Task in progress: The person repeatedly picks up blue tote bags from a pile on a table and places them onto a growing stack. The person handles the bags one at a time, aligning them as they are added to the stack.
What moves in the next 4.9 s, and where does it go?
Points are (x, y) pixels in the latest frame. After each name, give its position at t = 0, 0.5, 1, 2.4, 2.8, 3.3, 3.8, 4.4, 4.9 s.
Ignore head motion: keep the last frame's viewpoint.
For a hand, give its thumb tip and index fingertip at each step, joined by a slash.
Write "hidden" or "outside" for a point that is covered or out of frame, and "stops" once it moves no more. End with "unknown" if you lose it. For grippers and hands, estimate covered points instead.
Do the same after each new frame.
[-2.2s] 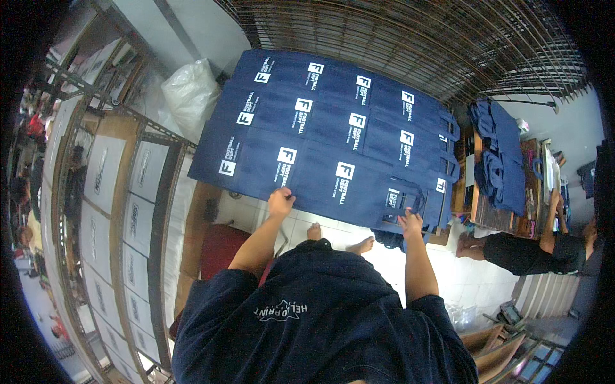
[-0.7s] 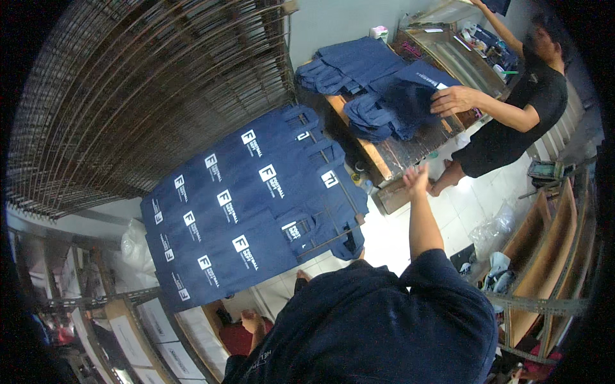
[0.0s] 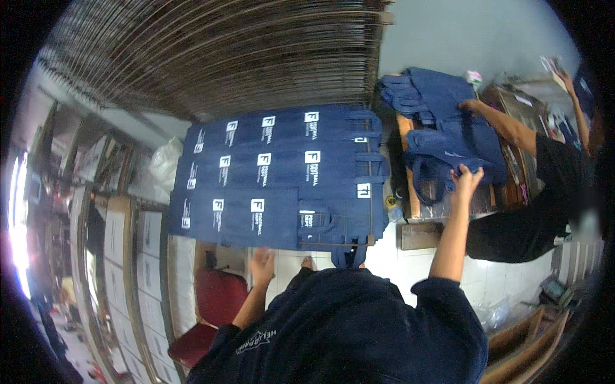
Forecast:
blue tote bag with white logo: (454, 156) (382, 224) (333, 179) (313, 211) (314, 218) stops
left hand: (273, 252)/(269, 250) (309, 219)/(305, 186) (243, 177)/(261, 166) (275, 237)/(272, 224) (280, 244)/(274, 231) (279, 243)/(273, 230) (278, 243)/(271, 231) (276, 243)/(270, 232) (272, 241)/(266, 230)
right hand: (460, 164)/(476, 164) (389, 229)/(354, 196) (437, 208)/(427, 162) (362, 229)/(366, 220) (357, 235)/(364, 231) (357, 233)/(369, 227) (359, 235)/(380, 230) (359, 238)/(388, 235) (360, 240)/(384, 233)

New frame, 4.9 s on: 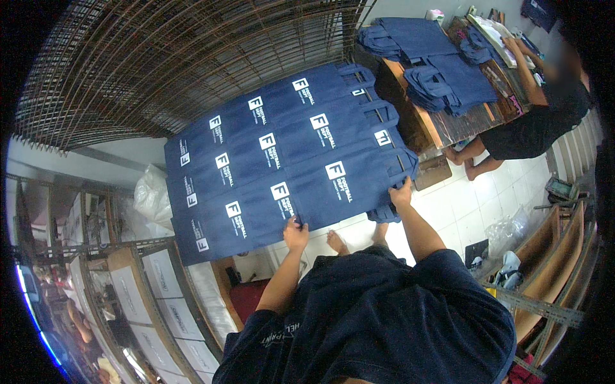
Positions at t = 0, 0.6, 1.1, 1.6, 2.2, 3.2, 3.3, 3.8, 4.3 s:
blue tote bag with white logo: hidden hidden (513, 48) (513, 48) (486, 54) (498, 103) (487, 112) (438, 92) (361, 87)
left hand: (305, 224)/(294, 216) outside/(446, 383) unknown
right hand: (392, 189)/(411, 175) (435, 216)/(451, 206) (449, 173)/(458, 168) (486, 93)/(469, 98) (446, 90)/(448, 84) (496, 158)/(500, 145) (492, 168)/(493, 161) (458, 148)/(455, 129) (390, 113)/(386, 102)

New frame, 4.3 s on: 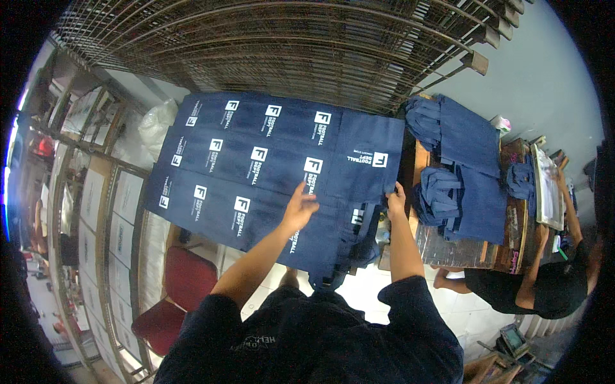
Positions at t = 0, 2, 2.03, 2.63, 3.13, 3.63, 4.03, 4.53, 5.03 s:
blue tote bag with white logo: (536, 183) (536, 183) (536, 183) (486, 173) (486, 173) (421, 229) (372, 195) (350, 218) (349, 220)
left hand: (317, 206)/(303, 181) (271, 285)/(261, 269) (269, 287)/(259, 271) (254, 289)/(248, 278) (301, 280)/(293, 265) (355, 262)/(384, 276) (335, 251)/(336, 238) (312, 247)/(309, 233) (310, 247)/(308, 233)
right hand: (388, 194)/(393, 181) (396, 191)/(405, 184) (406, 192)/(414, 186) (490, 196)/(476, 198) (498, 180)/(506, 184) (432, 221)/(427, 189) (416, 230)/(418, 216) (378, 247)/(382, 244) (377, 247)/(382, 243)

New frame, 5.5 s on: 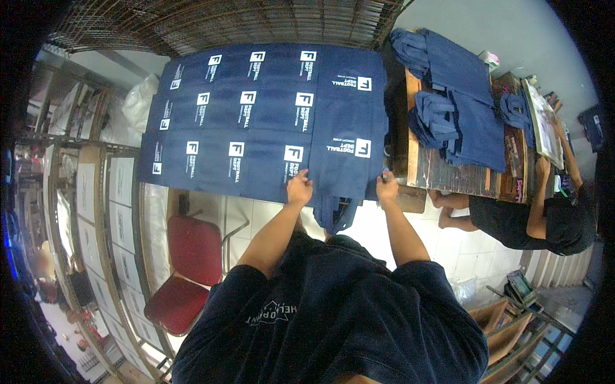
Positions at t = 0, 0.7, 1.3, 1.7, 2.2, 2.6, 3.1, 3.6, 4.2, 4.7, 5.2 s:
metal wire drying rack shelf: hidden hidden hidden outside (275, 5) (269, 116) (257, 125) (251, 121) stops
blue tote bag with white logo: (535, 122) (535, 122) (535, 122) (535, 122) (535, 122) (535, 122) (492, 105) (482, 112) (229, 123) (176, 151) (131, 88)
left hand: (309, 182)/(306, 170) (307, 182)/(304, 171) (307, 179)/(302, 168) outside outside (256, 168)/(273, 172) (278, 188)/(293, 194) (393, 219)/(393, 207) (276, 115)/(279, 104) (181, 154)/(186, 148) (107, 132)/(105, 131)
right hand: (379, 178)/(383, 173) (378, 178)/(382, 172) (377, 177)/(382, 172) (399, 187)/(404, 183) (454, 181)/(455, 179) (504, 157)/(486, 149) (482, 113)/(479, 115) (494, 121)/(491, 118) (348, 166)/(327, 161) (285, 154)/(283, 131) (184, 95)/(187, 76)

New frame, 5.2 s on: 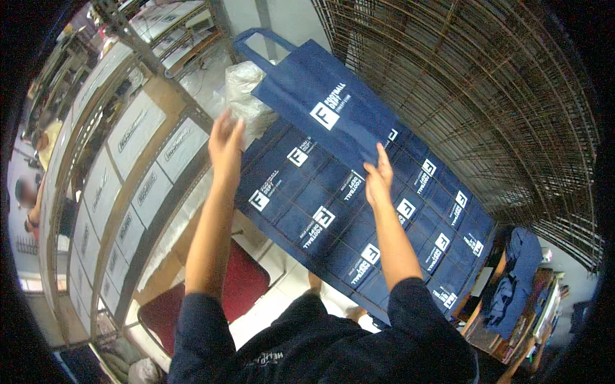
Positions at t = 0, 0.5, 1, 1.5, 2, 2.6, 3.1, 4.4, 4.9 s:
blue tote bag with white logo: (327, 108) (345, 107) (341, 107) (341, 109) (341, 109) (344, 111) (339, 107) stops
blue tote bag with white logo: (538, 299) (538, 299) (538, 299) (538, 299) (538, 299) (538, 299) (538, 299) (510, 291) (449, 294)
left hand: (244, 128)/(233, 116) (246, 334)/(249, 335) (254, 314)/(249, 311) (250, 310)/(246, 308) (245, 306)/(243, 304) (249, 306)/(244, 300) (270, 292)/(271, 287) (391, 319)/(389, 307) (484, 288)/(480, 302)
right hand: (366, 167)/(379, 144) (363, 141)/(373, 133) (361, 141)/(372, 133) (359, 143)/(369, 135) (360, 141)/(372, 135) (355, 141)/(372, 138) (478, 253)/(484, 250) (527, 298)/(530, 292) outside

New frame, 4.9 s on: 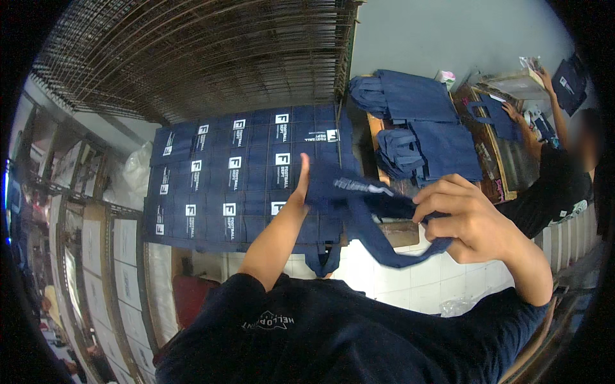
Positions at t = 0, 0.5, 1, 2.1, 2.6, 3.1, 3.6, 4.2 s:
blue tote bag with white logo: (354, 192) (381, 184) (241, 173) (197, 141) stops
left hand: (313, 155)/(346, 170) (323, 139)/(336, 132) (222, 189)/(221, 167) (204, 285)/(201, 283) (222, 311)/(220, 312) (219, 308)/(218, 308) (213, 304)/(212, 302) (213, 292)/(216, 291)
right hand: (449, 241)/(437, 231) (508, 246)/(514, 233) (351, 209)/(332, 204) (238, 147)/(245, 143) (236, 145)/(244, 140) (238, 146)/(247, 141) (233, 147)/(243, 143) (278, 169)/(287, 164)

